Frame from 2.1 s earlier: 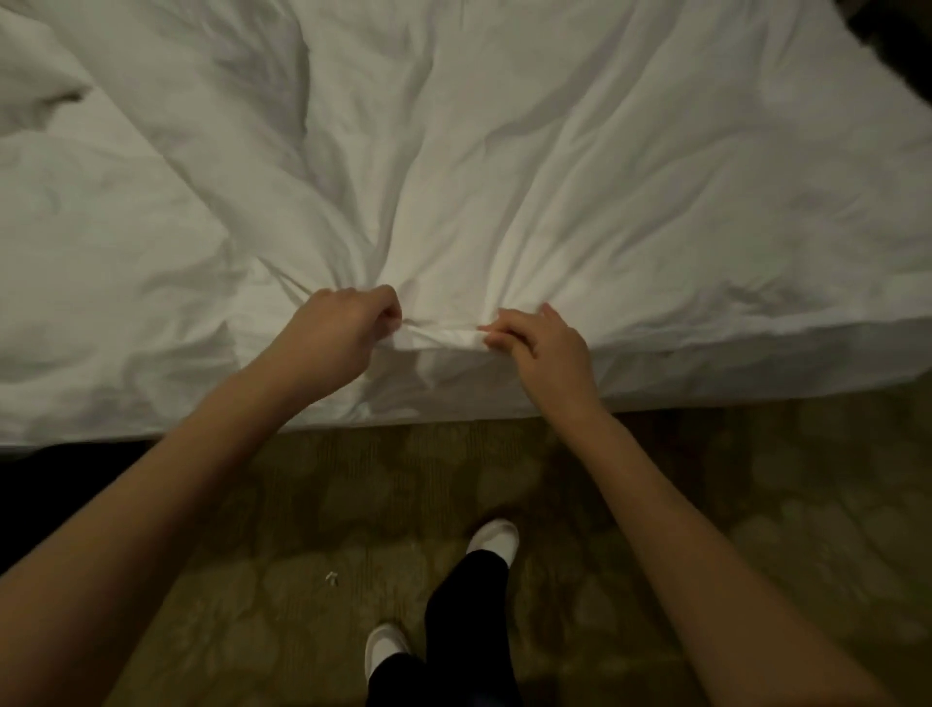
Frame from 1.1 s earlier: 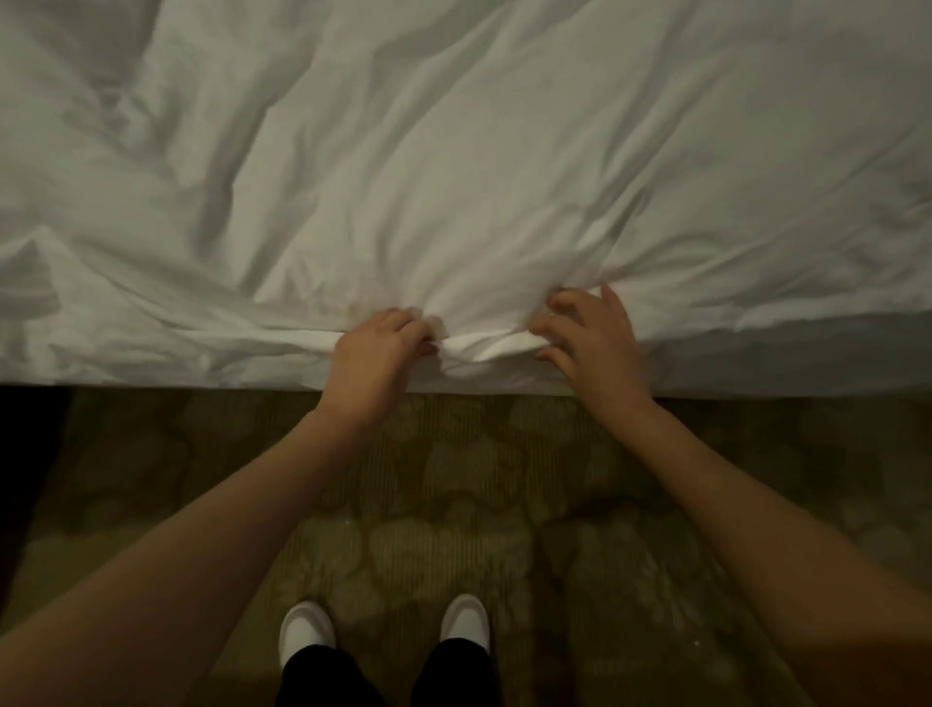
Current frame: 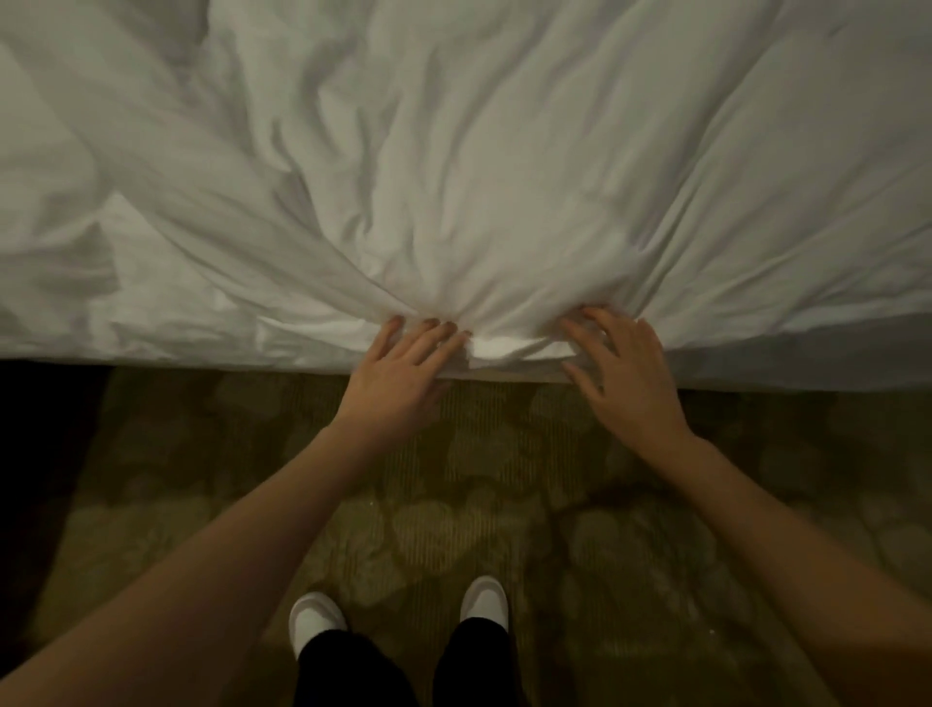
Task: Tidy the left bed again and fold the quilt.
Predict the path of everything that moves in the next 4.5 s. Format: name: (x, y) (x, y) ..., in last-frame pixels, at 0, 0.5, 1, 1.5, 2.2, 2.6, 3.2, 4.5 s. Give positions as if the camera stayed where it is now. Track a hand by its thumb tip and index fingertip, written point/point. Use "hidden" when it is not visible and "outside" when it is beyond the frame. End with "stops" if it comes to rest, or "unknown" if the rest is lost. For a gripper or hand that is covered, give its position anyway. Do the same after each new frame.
white quilt: (481, 175) (342, 123) (342, 123) (342, 123) (347, 95) (324, 98) (239, 87) (115, 84)
left hand: (442, 386)/(455, 339) (165, 312)/(185, 267) outside outside outside outside outside outside
right hand: (566, 361)/(564, 322) (307, 292)/(330, 248) (18, 155)/(41, 107) outside outside (86, 1)/(140, 21) outside outside

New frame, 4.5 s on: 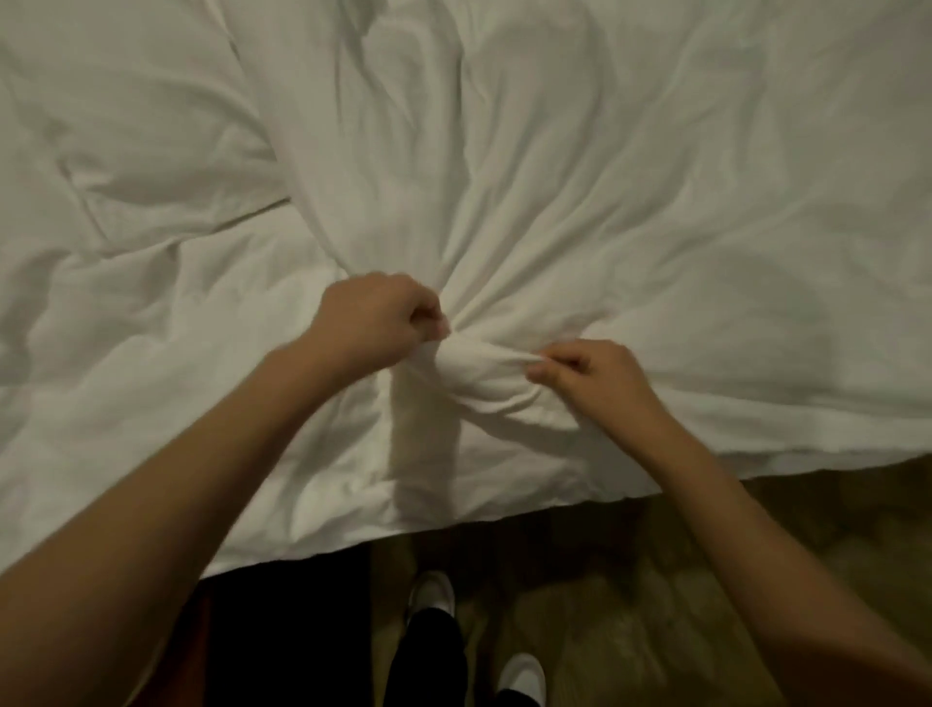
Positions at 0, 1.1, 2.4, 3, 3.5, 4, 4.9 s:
white quilt: (539, 248) (571, 283) (573, 312) (567, 312) (552, 235) (552, 235) (358, 180)
left hand: (448, 316)/(445, 318) (488, 451)/(491, 428) (517, 530)/(516, 511) (491, 505)/(501, 472) (404, 482)/(424, 434) (196, 205)/(184, 104) (103, 181)/(52, 167)
right hand: (521, 366)/(524, 376) (564, 474)/(581, 469) (622, 515)/(611, 511) (590, 496)/(586, 470) (559, 430)/(561, 369) (399, 233)/(417, 140) (126, 158)/(108, 110)

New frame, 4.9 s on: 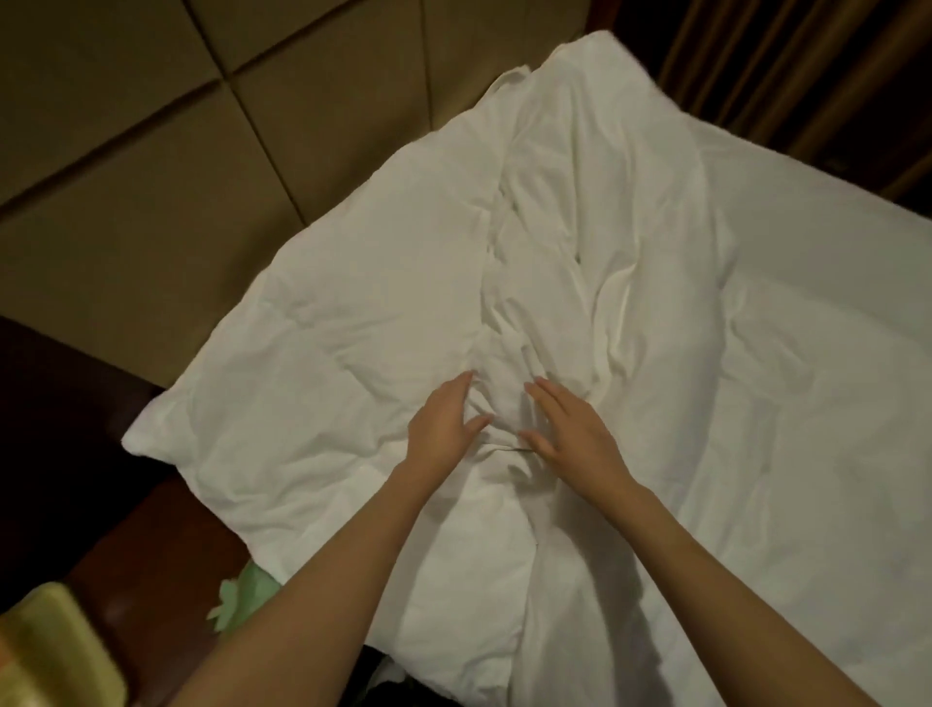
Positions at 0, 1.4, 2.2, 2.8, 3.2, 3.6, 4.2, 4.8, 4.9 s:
white quilt: (626, 408) (514, 314) (404, 325) (386, 355) (336, 382) (354, 382) (342, 363) (370, 353) (387, 349)
left hand: (494, 411)/(472, 371) (181, 391)/(182, 374) (108, 438)/(81, 424) (181, 451)/(182, 451) (118, 472)/(124, 478) (137, 449)/(145, 447) (110, 461)/(111, 462) (153, 431)/(104, 425) (180, 361)/(164, 337)
right hand: (519, 425)/(528, 377) (276, 360)/(274, 305) (145, 375)/(227, 338) (213, 385)/(259, 356) (150, 372)/(200, 343) (193, 384)/(230, 349) (187, 354)/(227, 308) (254, 289)/(285, 262) (268, 273)/(296, 240)

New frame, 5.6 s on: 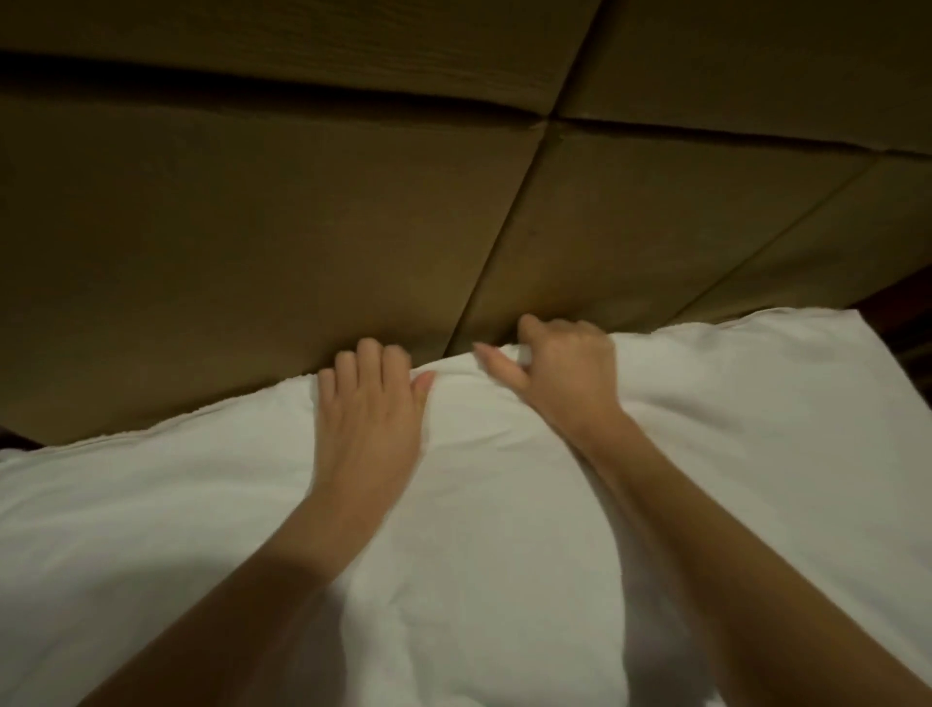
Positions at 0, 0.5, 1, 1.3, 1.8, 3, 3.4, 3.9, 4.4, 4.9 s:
white quilt: (510, 539) (600, 536) (605, 512) (613, 519) (580, 497) (600, 597) (600, 597) outside outside outside
left hand: (415, 354)/(390, 378) (609, 352)/(578, 338) (591, 353)/(563, 360) (577, 360)/(552, 369) (563, 351)/(542, 364) (561, 614)/(586, 529) outside outside outside outside
right hand: (481, 336)/(534, 357) (684, 334)/(694, 338) (739, 333)/(776, 347) (752, 341)/(787, 337) (718, 309)/(772, 303) (664, 636)/(668, 508) outside outside outside outside

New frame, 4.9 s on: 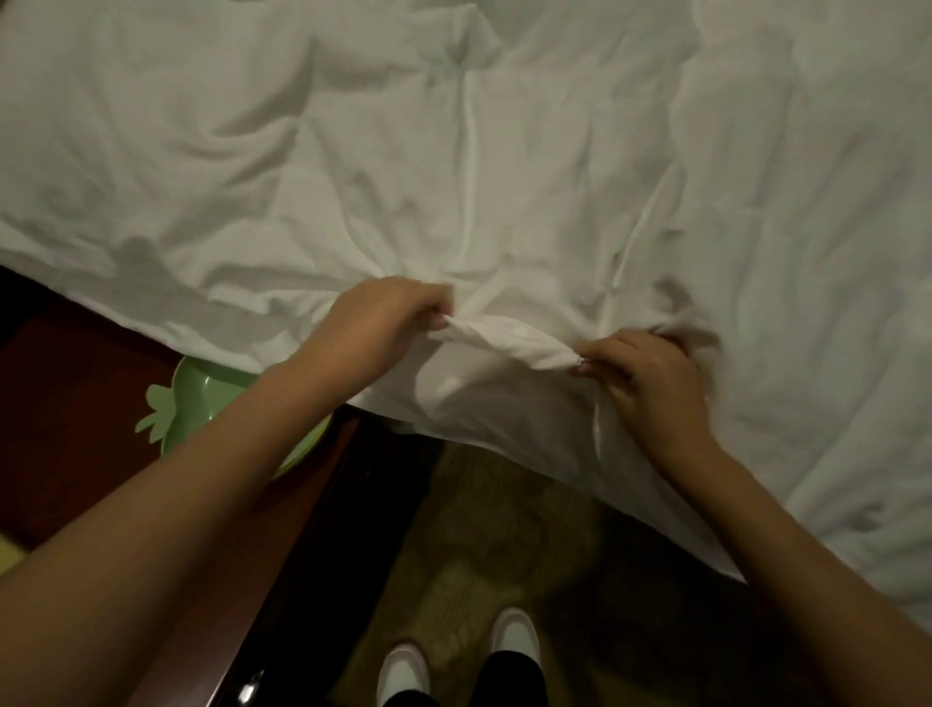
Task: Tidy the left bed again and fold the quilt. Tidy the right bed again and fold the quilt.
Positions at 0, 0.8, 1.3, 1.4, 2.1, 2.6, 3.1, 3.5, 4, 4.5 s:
white quilt: (568, 219) (557, 274) (561, 281) (568, 283) (559, 288) (775, 192) stops
left hand: (442, 313)/(440, 313) (423, 403)/(451, 380) (424, 419)/(439, 394) (411, 440)/(430, 421) (475, 473)/(498, 417) (476, 267)/(493, 219) unknown
right hand: (581, 357)/(573, 351) (561, 471)/(569, 419) (563, 464)/(559, 455) (547, 469)/(544, 452) (551, 465)/(545, 413) (623, 341)/(602, 306) unknown

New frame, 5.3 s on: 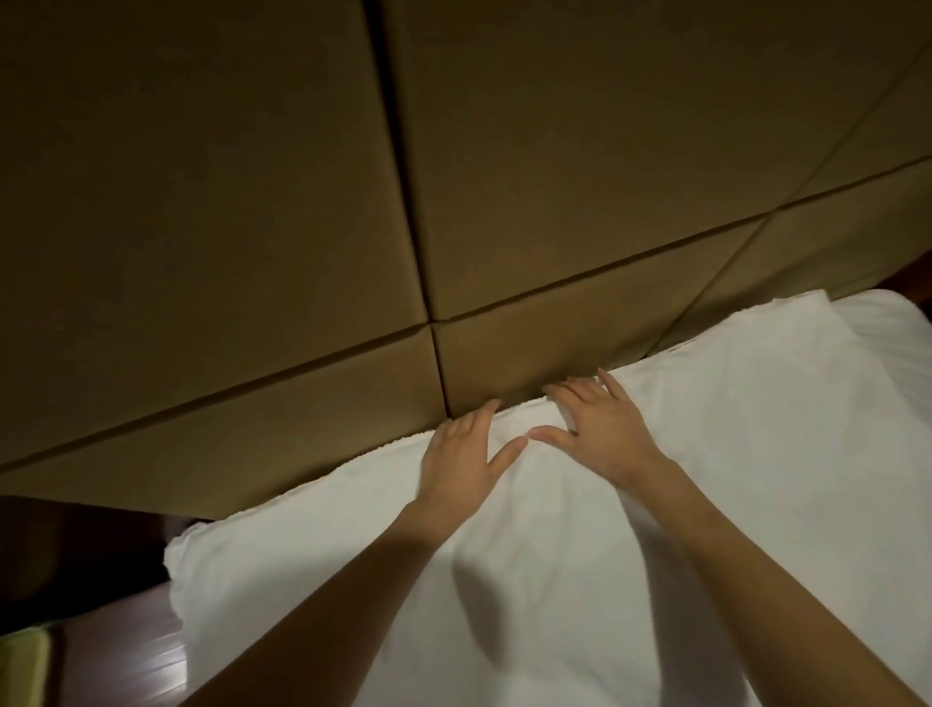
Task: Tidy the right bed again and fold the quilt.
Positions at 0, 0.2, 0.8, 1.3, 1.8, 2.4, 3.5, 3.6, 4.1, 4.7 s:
white quilt: (582, 539) (585, 543) (585, 550) (600, 566) outside outside hidden hidden hidden hidden
left hand: (522, 432)/(494, 393) (529, 440)/(485, 415) (524, 470)/(487, 450) (514, 488)/(463, 470) outside unknown
right hand: (527, 426)/(541, 389) (526, 432)/(554, 410) (524, 450)/(545, 427) (546, 467)/(595, 428) unknown

